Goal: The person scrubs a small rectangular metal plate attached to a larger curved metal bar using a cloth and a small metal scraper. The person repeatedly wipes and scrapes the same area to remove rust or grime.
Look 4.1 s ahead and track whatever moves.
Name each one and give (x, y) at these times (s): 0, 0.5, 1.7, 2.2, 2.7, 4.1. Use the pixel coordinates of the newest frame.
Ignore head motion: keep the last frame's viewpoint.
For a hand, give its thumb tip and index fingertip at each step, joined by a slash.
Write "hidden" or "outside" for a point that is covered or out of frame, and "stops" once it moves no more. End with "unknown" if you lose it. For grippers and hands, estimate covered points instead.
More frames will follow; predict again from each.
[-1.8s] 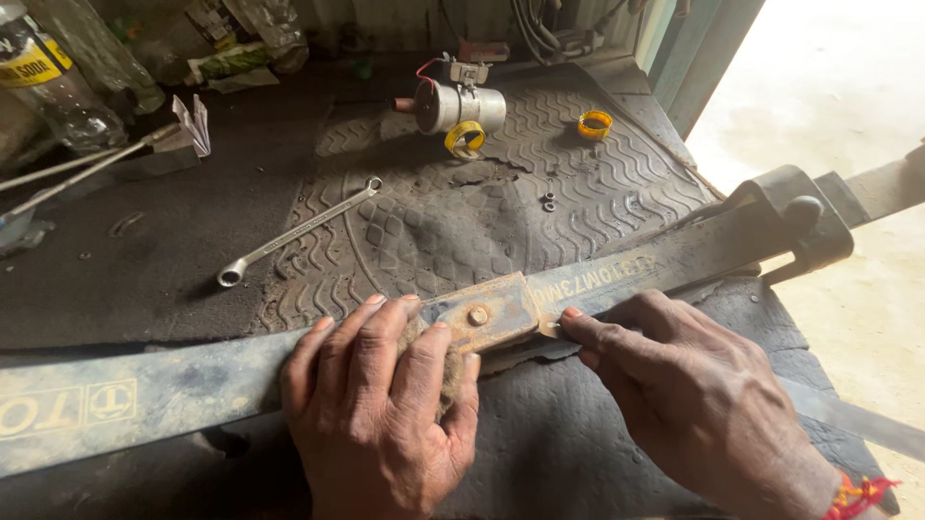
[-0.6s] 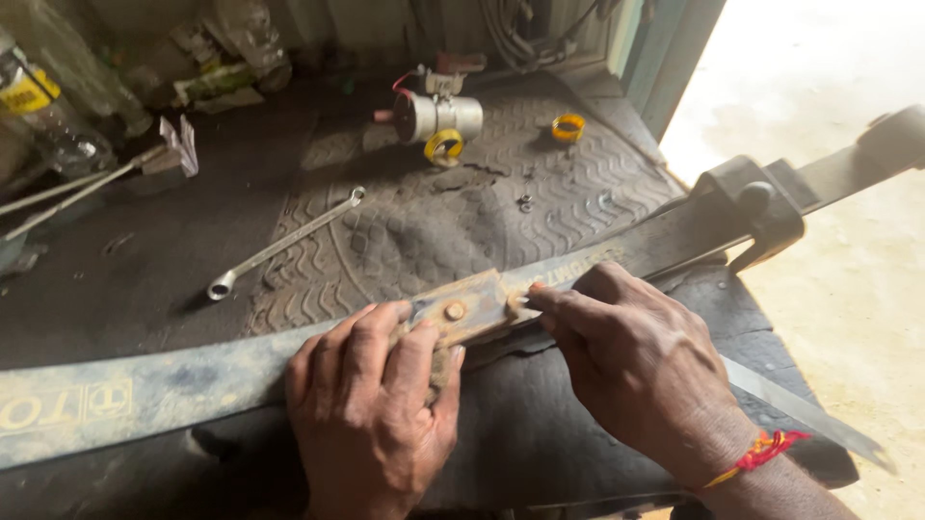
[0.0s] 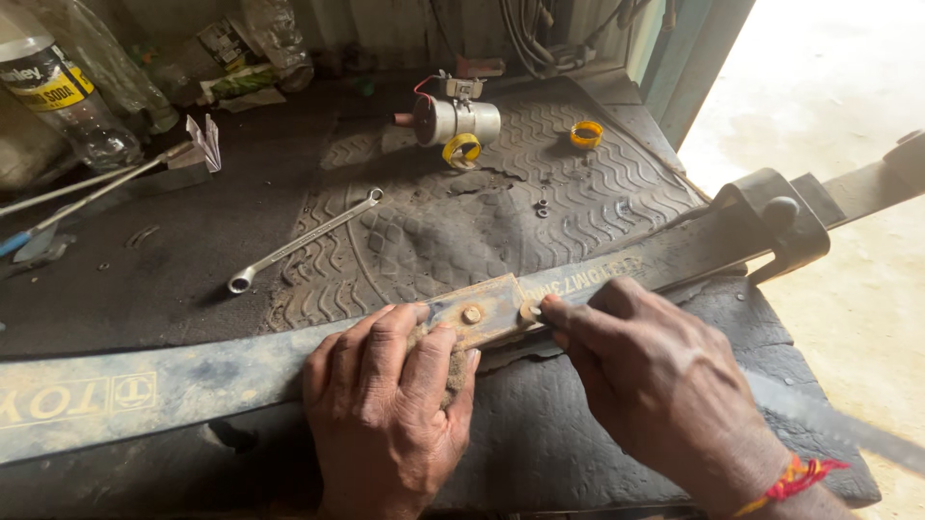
curved metal leaf spring with bolted plate: (491, 308) (487, 308) (468, 313) (447, 315) (478, 318) (482, 313)
hacksaw blade scraper: (760, 390) (731, 346) (699, 342) (686, 344) (707, 316) (708, 278)
dirty brown cloth: (455, 373) (455, 371) (446, 381) (446, 380) (437, 389) (421, 394)
left hand: (472, 354)/(444, 324) (469, 351)/(444, 324) (456, 351)/(434, 327) (454, 351)/(436, 325) (447, 369)/(423, 346) (432, 376)/(409, 355)
right hand: (557, 335)/(536, 302) (545, 309)/(520, 281) (510, 323)/(487, 296) (500, 327)/(469, 295) (518, 322)/(493, 302) (514, 290)/(499, 279)

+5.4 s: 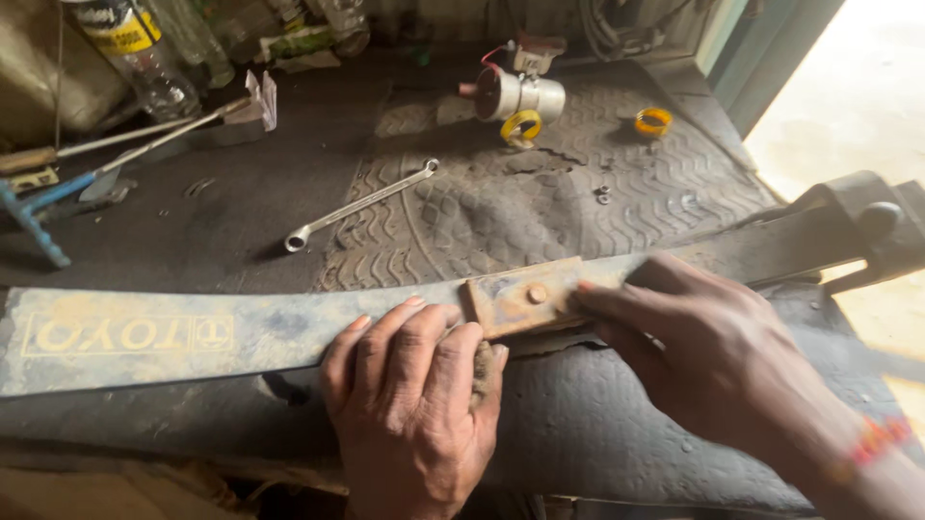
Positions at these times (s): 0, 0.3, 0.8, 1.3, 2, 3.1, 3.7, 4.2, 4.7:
curved metal leaf spring with bolted plate: (552, 292) (551, 286) (551, 282) (553, 286) (559, 288) (522, 280) (558, 289) stops
hacksaw blade scraper: (824, 351) (790, 372) (770, 402) (768, 393) (763, 414) (724, 358) (765, 411) (852, 376) (834, 369)
dirty brown cloth: (481, 370) (480, 370) (484, 368) (488, 372) (494, 379) (485, 382) (483, 389) (479, 389) (476, 386)
right hand: (602, 328)/(576, 297) (579, 351)/(553, 315) (542, 352)/(534, 313) (550, 351)/(529, 317) (539, 359)/(512, 318) (528, 337)/(497, 302) (553, 376)/(520, 339) (636, 327)/(616, 301) (619, 332)/(598, 308)

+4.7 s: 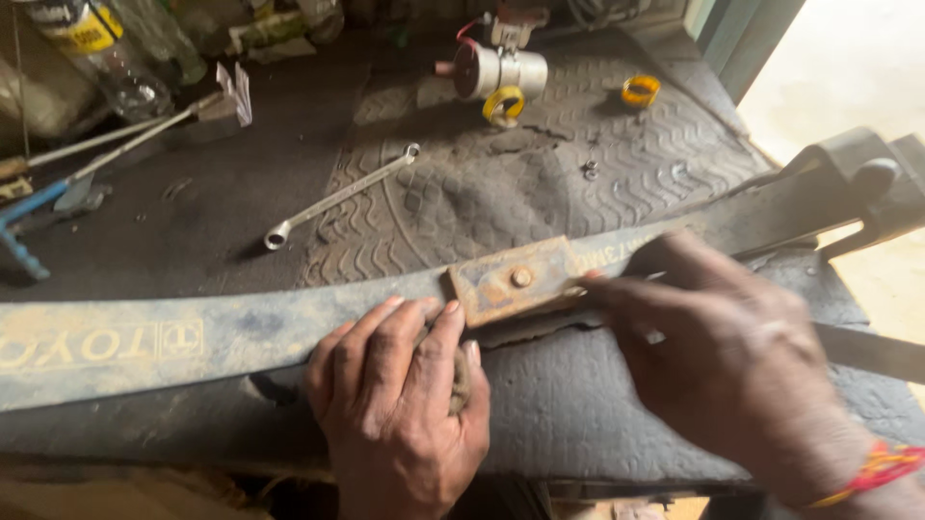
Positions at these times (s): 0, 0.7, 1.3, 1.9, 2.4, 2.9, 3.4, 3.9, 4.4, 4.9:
curved metal leaf spring with bolted plate: (541, 274) (534, 271) (536, 274) (510, 276) (520, 278) (536, 275) (548, 271) (536, 259) (539, 264) (542, 273)
hacksaw blade scraper: (832, 344) (774, 332) (789, 330) (724, 332) (726, 350) (743, 370) (763, 383) (753, 358) (745, 381) (828, 405)
left hand: (464, 346)/(450, 309) (462, 344)/(446, 306) (469, 349)/(449, 309) (463, 353)/(448, 313) (467, 354)/(448, 312) (470, 354)/(451, 311) (478, 356)/(463, 333) (471, 350)/(460, 338) stops
right hand: (609, 315)/(587, 290) (558, 331)/(526, 303) (571, 333)/(539, 300) (520, 347)/(487, 316) (515, 355)/(488, 316) (521, 349)/(494, 313) (525, 347)/(507, 321) (552, 328)/(524, 298) (546, 338)/(515, 289) (591, 354)/(558, 315)

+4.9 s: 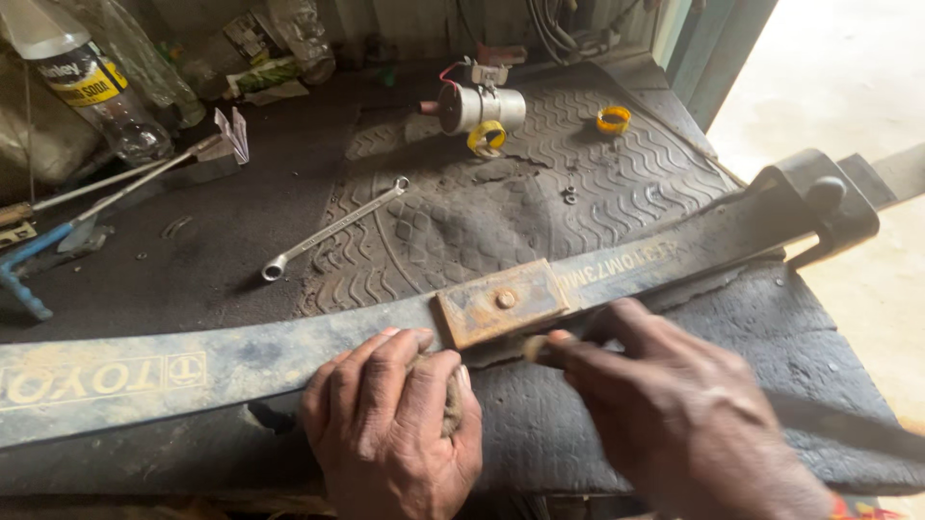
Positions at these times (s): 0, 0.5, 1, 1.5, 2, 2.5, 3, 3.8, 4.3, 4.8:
curved metal leaf spring with bolted plate: (525, 295) (524, 299) (520, 294) (521, 291) (525, 295) (503, 300) (517, 305) (520, 319) (533, 310) (523, 303)
hacksaw blade scraper: (786, 409) (789, 367) (802, 402) (796, 385) (774, 300) (730, 262) (691, 205) (610, 184) (638, 182) (689, 188)
dirty brown cloth: (452, 400) (440, 394) (435, 385) (437, 384) (443, 390) (441, 387) (445, 390) (448, 407) stops
left hand: (457, 375)/(446, 361) (463, 375)/(461, 336) (458, 376)/(453, 337) (458, 376)/(455, 336) (462, 377)/(460, 336) (461, 374)/(458, 340) (458, 373)/(459, 339) (465, 368)/(458, 339) (462, 374)/(458, 345) (459, 386)/(445, 349)
right hand: (573, 369)/(541, 334) (583, 305)/(553, 279) (584, 318)/(567, 296) (587, 308)/(568, 290) (585, 297)/(556, 282) (536, 284)/(505, 286) (526, 276)/(505, 269) (510, 296)/(492, 290) (522, 289)/(500, 276) (531, 248)/(514, 244)

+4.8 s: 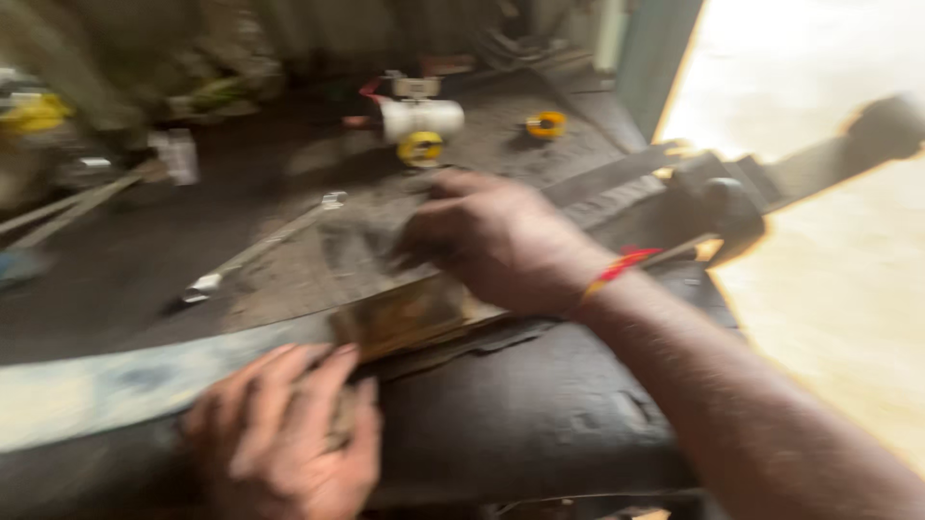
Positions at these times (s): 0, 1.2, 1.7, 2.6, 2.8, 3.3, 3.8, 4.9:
curved metal leaf spring with bolted plate: (431, 309) (453, 307) stops
hacksaw blade scraper: (569, 192) (627, 182) (631, 181) (628, 183) (626, 187) (626, 188) (618, 182) (627, 170)
dirty brown cloth: (338, 413) (433, 335) (415, 316) (369, 271) (401, 302) (391, 335) (431, 293) (233, 415)
left hand: (356, 392)/(339, 357) (469, 254)/(429, 254) (487, 290)/(482, 236) (334, 300)/(339, 260) (389, 343)/(377, 291) (350, 318)/(349, 283) (425, 305)/(407, 261) (274, 256)/(236, 253)
right hand: (418, 256)/(402, 253) (493, 210)/(485, 204) (494, 205)/(489, 200) (496, 205)/(482, 195) (498, 206)/(493, 199) (496, 212)/(489, 200) (491, 213)/(485, 204) (457, 191)/(452, 171)

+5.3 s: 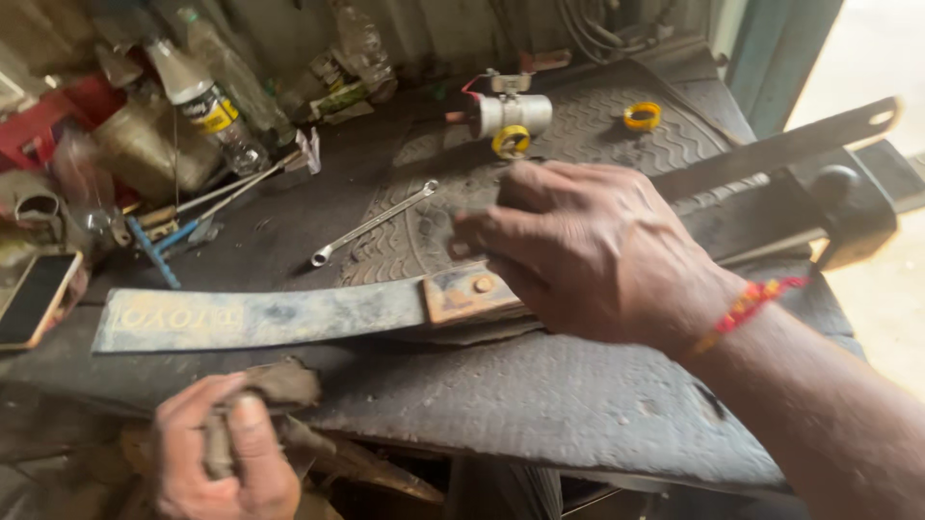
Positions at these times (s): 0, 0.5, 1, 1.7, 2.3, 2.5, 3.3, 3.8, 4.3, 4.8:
curved metal leaf spring with bolted plate: (488, 287) (457, 292) (447, 285) (451, 282) (449, 283) (427, 285) (424, 289) (412, 290) (413, 290) (429, 289)
hacksaw blade scraper: (691, 179) (727, 253) (670, 247) (724, 238) (725, 236) (620, 253) (619, 279) (596, 281) (585, 290) (577, 299)
dirty brown cloth: (263, 402) (285, 371) (289, 366) (293, 364) (290, 367) (293, 370) (295, 369) (288, 373) (292, 370) (300, 367)
left hand: (249, 400)/(231, 384) (257, 329)/(248, 289) (264, 329)/(258, 301) (263, 323)/(256, 299) (263, 326)/(256, 303) (265, 325)/(256, 303) (266, 326)/(260, 304) (258, 330)/(250, 307) (263, 326)/(258, 305) (269, 325)/(269, 306)
right hand: (492, 257)/(467, 233) (539, 295)/(538, 281) (499, 293)/(499, 278) (535, 286)/(536, 268) (528, 287)/(534, 274) (451, 313)/(464, 296) (456, 314)/(455, 299) (440, 324)/(453, 310) (431, 330)/(441, 313) (426, 330)/(430, 311)

